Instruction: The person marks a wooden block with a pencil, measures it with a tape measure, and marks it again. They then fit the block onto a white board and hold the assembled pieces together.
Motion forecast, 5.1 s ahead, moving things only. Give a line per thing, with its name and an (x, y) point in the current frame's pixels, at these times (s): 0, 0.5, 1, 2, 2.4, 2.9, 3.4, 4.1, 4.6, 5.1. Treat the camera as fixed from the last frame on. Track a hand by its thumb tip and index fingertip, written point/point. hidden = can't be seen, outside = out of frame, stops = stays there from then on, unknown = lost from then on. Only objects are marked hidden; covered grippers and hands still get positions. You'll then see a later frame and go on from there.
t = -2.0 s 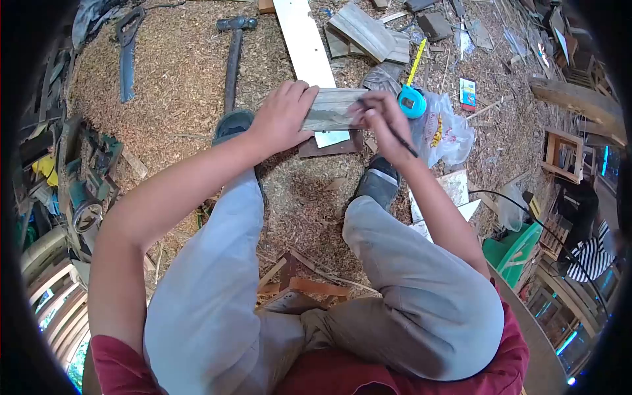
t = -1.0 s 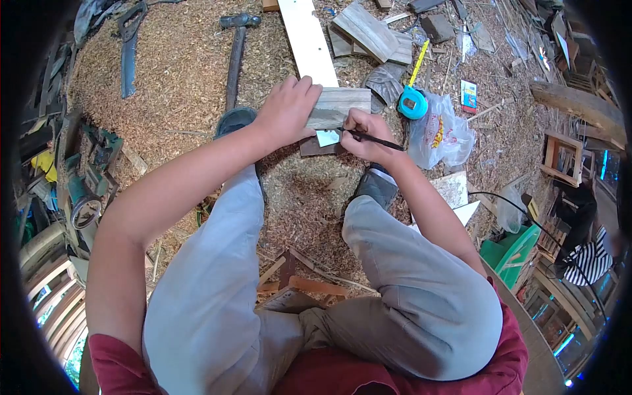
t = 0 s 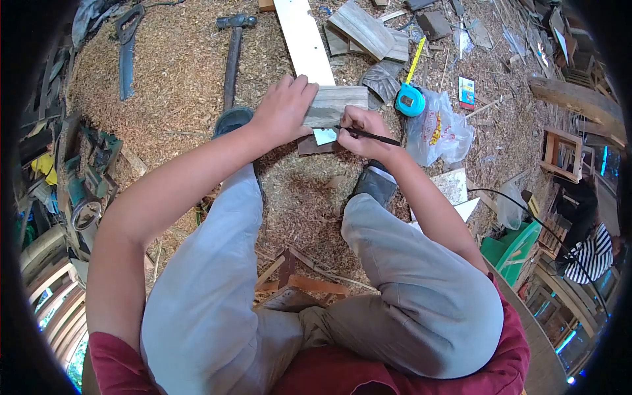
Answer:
grey-brown wooden block: (333, 106) (331, 106) (333, 107) (336, 126) (337, 115) (340, 127) (340, 131) (342, 143) (342, 140) (350, 106)
black pencil: (370, 135) (390, 115) (374, 120) (375, 135) (375, 126) (385, 145) (386, 146) (387, 150) (389, 150) (424, 130)
left hand: (305, 128)/(315, 87) (304, 134)/(300, 82) (312, 132)/(305, 89) (313, 154)/(303, 111) (307, 137)/(306, 94) (302, 143)/(303, 130) (300, 145)/(301, 132) (298, 151)/(301, 143) (299, 152)/(300, 141) (325, 129)/(320, 101)
right hand: (340, 134)/(349, 130) (374, 93)/(378, 87) (356, 109)/(366, 92) (362, 128)/(372, 105) (362, 123)/(372, 104) (365, 131)/(370, 116) (361, 133)/(362, 118) (366, 142)/(364, 127) (364, 139)/(363, 125) (377, 109)/(380, 92)

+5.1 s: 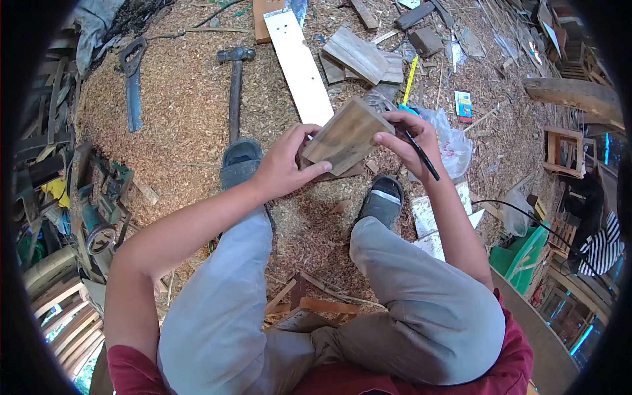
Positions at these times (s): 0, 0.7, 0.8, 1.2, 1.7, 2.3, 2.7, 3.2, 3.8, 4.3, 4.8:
grey-brown wooden block: (348, 136) (334, 168) (333, 170) (339, 152) (336, 160) (341, 167) (340, 165) stops
black pencil: (420, 153) (388, 186) (383, 186) (393, 166) (389, 167) (388, 172) (385, 166) (384, 166) (386, 168) (395, 158) (378, 162)
left hand: (326, 159)/(320, 133) (324, 171)/(328, 170) (323, 170)/(328, 171) (320, 190)/(300, 165) (306, 174)/(300, 165) (304, 178)/(304, 169) (309, 178)/(303, 169) (305, 175)/(302, 166) (307, 177)/(306, 161) (302, 120)/(296, 118) (309, 123)/(304, 117)
right hand: (373, 137)/(375, 119) (364, 202)/(360, 156) (363, 196)/(357, 160) (362, 163)/(358, 149) (360, 161)/(351, 148) (369, 162)/(358, 155) (361, 163)/(357, 148) (361, 162)/(356, 147) (362, 165)/(358, 144) (367, 176)/(365, 134) (363, 169)/(354, 153)

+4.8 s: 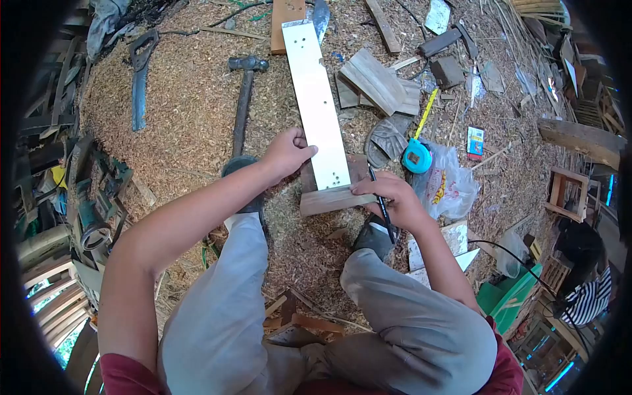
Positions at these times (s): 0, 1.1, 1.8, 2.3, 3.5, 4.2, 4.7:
grey-brown wooden block: (339, 199) (337, 199) (347, 191) (298, 124) (306, 136) stops
black pencil: (381, 203) (382, 204) (417, 166) (419, 189) (405, 201) stops
turquoise tape measure: (417, 157) (417, 157) (417, 154) (411, 172) (403, 182) stops
left hand: (316, 150)/(311, 141) (310, 169)/(305, 166) (318, 209)/(341, 184) (269, 145)/(299, 125) (318, 200)/(341, 178) (319, 193)/(337, 192) (318, 194)/(332, 195)
right hand: (365, 208)/(357, 192) (364, 209)/(356, 193) (410, 158)/(431, 146) (408, 183)/(414, 165) (405, 194)/(395, 191) stops

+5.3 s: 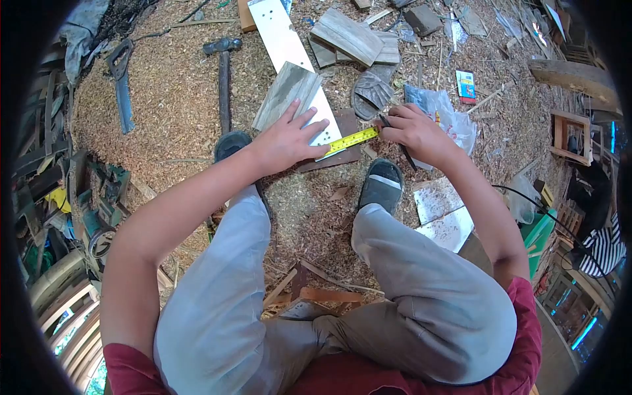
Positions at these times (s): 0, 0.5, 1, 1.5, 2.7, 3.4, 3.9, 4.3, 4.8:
black pencil: (400, 143) (399, 144) (396, 138) (396, 137) (380, 150) (378, 153) (375, 131) (383, 142) (374, 168)
turquoise tape measure: (393, 126) (393, 126) (393, 125) (394, 125) (395, 124) (396, 114) (385, 105) stops
right hand: (397, 138)/(385, 134) (396, 138)/(382, 131) (398, 137)/(386, 131) (402, 136)/(386, 132) (382, 152)/(371, 135) (358, 150)/(351, 136) (369, 126)/(363, 115) (358, 138)/(351, 130) (345, 159)/(344, 151)

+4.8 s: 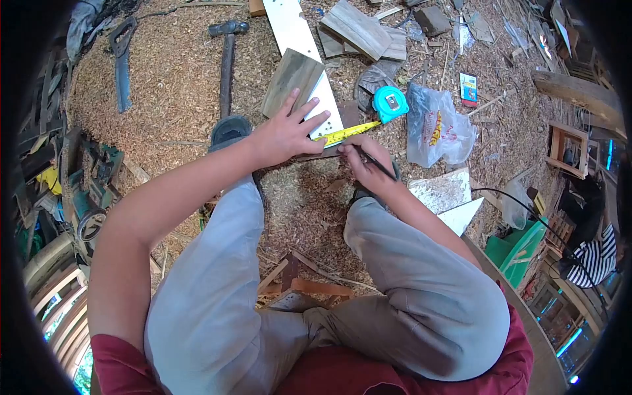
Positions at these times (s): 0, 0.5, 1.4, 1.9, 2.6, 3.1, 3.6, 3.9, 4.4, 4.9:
black pencil: (374, 162) (380, 164) (365, 162) (365, 163) (365, 165) (364, 165) (361, 174) (364, 167) stops
right hand: (346, 150)/(346, 142) (361, 145)/(360, 135) (356, 152)/(350, 140) (357, 157)/(350, 143) (357, 159)/(350, 145) (356, 157)/(349, 143) (342, 160)/(344, 150) (337, 155)/(344, 149) stops

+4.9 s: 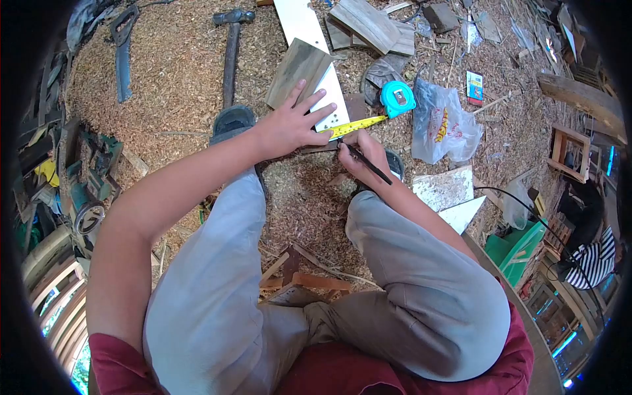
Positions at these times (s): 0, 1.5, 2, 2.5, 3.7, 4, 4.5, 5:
black pencil: (366, 163) (365, 162) (366, 163) (366, 163) (368, 162) (367, 164) (406, 123) (399, 102)
right hand: (341, 149)/(349, 142) (341, 149)/(348, 143) (341, 148)/(348, 143) (340, 147)/(348, 143) (341, 148)/(348, 144) (341, 148)/(348, 144) (392, 91)/(401, 83) (383, 94)/(411, 80)

